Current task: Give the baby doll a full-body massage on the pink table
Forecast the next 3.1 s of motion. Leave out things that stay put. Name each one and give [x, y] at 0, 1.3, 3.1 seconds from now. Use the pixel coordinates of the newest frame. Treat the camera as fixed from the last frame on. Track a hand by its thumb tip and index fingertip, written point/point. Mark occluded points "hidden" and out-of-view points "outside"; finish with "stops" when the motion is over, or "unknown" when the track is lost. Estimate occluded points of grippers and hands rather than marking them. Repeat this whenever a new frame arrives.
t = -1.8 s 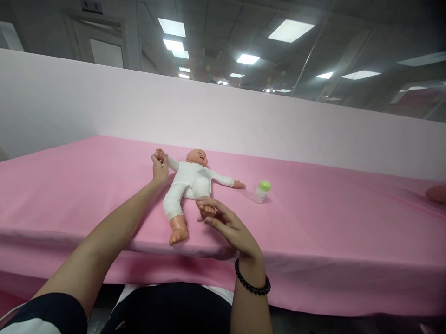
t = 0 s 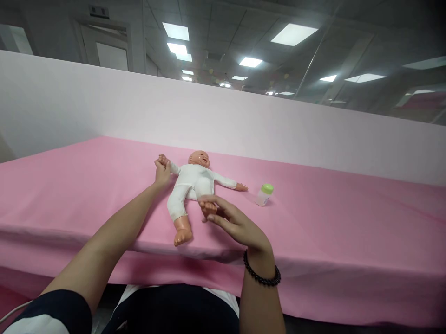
left hand: [169, 162]/[165, 159] [170, 164]/[166, 159] [155, 167]/[147, 168]
right hand: [208, 215]/[199, 202] [209, 220]/[198, 209] [209, 243]/[196, 232]

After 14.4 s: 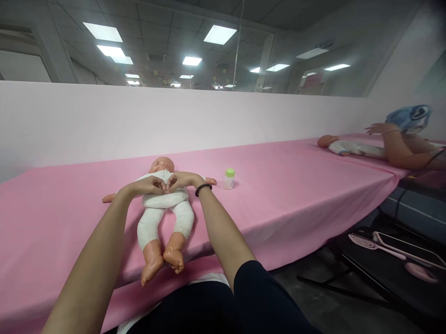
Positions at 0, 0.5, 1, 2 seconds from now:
left hand: [166, 194]/[165, 193] [166, 188]/[163, 190] [163, 183]/[160, 185] [161, 174]/[159, 171]

